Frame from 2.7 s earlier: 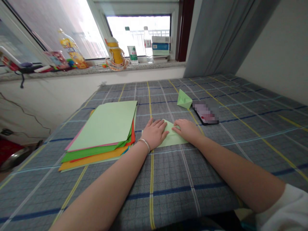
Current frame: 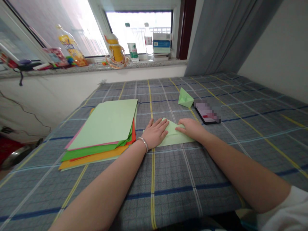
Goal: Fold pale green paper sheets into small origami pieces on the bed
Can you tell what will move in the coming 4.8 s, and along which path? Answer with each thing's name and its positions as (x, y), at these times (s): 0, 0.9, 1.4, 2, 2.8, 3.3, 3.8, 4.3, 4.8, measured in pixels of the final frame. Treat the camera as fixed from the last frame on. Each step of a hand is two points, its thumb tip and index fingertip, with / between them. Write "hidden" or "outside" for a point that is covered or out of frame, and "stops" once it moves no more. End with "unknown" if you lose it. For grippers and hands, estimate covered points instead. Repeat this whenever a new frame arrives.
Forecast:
right hand: (176, 128)/(179, 126) (176, 134)/(171, 136) (178, 135)/(174, 137) (189, 132)/(186, 136) (177, 129)/(174, 122) (178, 132)/(173, 118) (184, 132)/(178, 117) (193, 131)/(181, 119) (184, 124)/(182, 125)

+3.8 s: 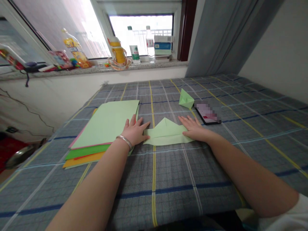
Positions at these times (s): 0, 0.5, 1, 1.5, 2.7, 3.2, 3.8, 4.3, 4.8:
pale green paper folded into a hat shape: (167, 133) (167, 133) (167, 133) (173, 134) (176, 118) (175, 117) (169, 132) stops
left hand: (149, 137)/(149, 123) (144, 137)/(146, 123) (151, 127)/(152, 120) (169, 134)/(173, 133) (162, 132)/(168, 126) (156, 122)/(156, 119) (154, 127)/(154, 125) (154, 128)/(155, 127) (165, 137)/(171, 133)
right hand: (184, 132)/(179, 117) (193, 132)/(182, 119) (185, 124)/(183, 125) (178, 128)/(181, 130) (178, 130)/(179, 115) (191, 114)/(191, 112) (185, 126)/(184, 123) (186, 127)/(185, 124) (178, 139)/(173, 133)

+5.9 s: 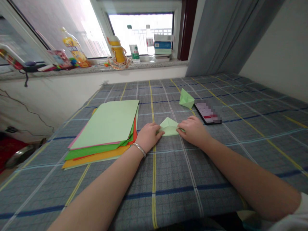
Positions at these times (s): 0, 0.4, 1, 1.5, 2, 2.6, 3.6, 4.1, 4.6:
left hand: (164, 132)/(159, 134) (162, 132)/(159, 131) (159, 132)/(155, 130) (149, 131)/(148, 127) (169, 134)/(172, 135) (172, 139)/(179, 132) (175, 144)/(181, 133) (175, 144)/(180, 134) (175, 144)/(179, 136)
right hand: (178, 129)/(181, 131) (176, 129)/(179, 128) (171, 134)/(172, 132) (171, 134)/(172, 131) (172, 132)/(172, 129) (185, 132)/(183, 124) (184, 131)/(187, 124) (193, 132)/(195, 124) (181, 128)/(180, 126)

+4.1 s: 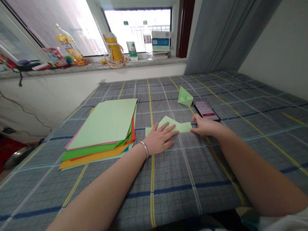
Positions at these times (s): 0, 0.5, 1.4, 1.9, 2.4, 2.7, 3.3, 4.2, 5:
pale green paper folded into a hat shape: (169, 125) (168, 125) (167, 126) (167, 127) (167, 126) (168, 126) (169, 124) (166, 123) (172, 109)
left hand: (173, 142)/(179, 133) (174, 142)/(177, 134) (153, 139)/(158, 139) (144, 135)/(146, 140) (157, 134)/(153, 128) (160, 134)/(153, 127) (158, 134)/(155, 124) (155, 134)/(151, 128) (168, 128)/(165, 118)
right hand: (192, 130)/(193, 123) (180, 127)/(178, 124) (178, 130)/(178, 128) (178, 130)/(180, 128) (180, 130)/(185, 126) (181, 131)/(185, 122) (181, 131)/(181, 124) (187, 128)/(185, 120) (175, 118)/(177, 120)

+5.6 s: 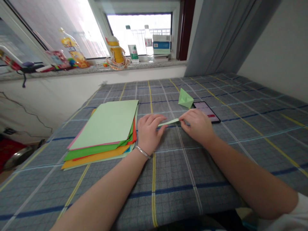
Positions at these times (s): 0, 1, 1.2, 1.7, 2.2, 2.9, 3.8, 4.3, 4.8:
pale green paper folded into a hat shape: (170, 122) (170, 125) (170, 123) (167, 120) (167, 118) (173, 122) (171, 121) (176, 129) (176, 127)
left hand: (166, 126)/(166, 119) (167, 129)/(167, 130) (163, 126)/(163, 127) (152, 121)/(153, 123) (149, 120)/(150, 121) (163, 132)/(161, 132) (157, 133)/(155, 130) (158, 138)/(160, 132) (167, 138)/(162, 133)
right hand: (183, 120)/(180, 121) (176, 127)/(175, 129) (181, 124)/(179, 125) (187, 121)/(185, 121) (188, 121)/(187, 121) (188, 117)/(191, 113) (189, 120)/(187, 116) (193, 122)/(190, 120) (187, 120)/(186, 119)

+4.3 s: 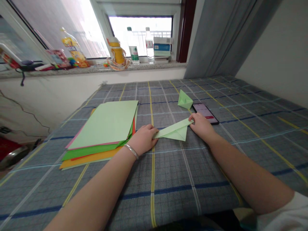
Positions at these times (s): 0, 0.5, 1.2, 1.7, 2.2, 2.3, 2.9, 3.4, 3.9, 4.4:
pale green paper folded into a hat shape: (175, 130) (176, 128) (172, 128) (170, 127) (171, 126) (172, 126) (173, 125) stops
left hand: (158, 138)/(159, 133) (166, 139)/(161, 133) (165, 144)/(162, 140) (159, 139)/(158, 137) (157, 139)/(159, 139) (159, 139)/(160, 139) (162, 140)/(160, 135) (166, 143)/(169, 141) (165, 144)/(165, 144) (161, 144)/(161, 145)
right hand: (192, 124)/(189, 121) (186, 122)/(185, 121) (173, 141)/(166, 131) (167, 141)/(166, 137) (166, 138)/(169, 139) (167, 138)/(169, 139) (169, 137)/(169, 137) (170, 136)/(167, 138) (170, 137)/(166, 138) (173, 139)/(167, 143)

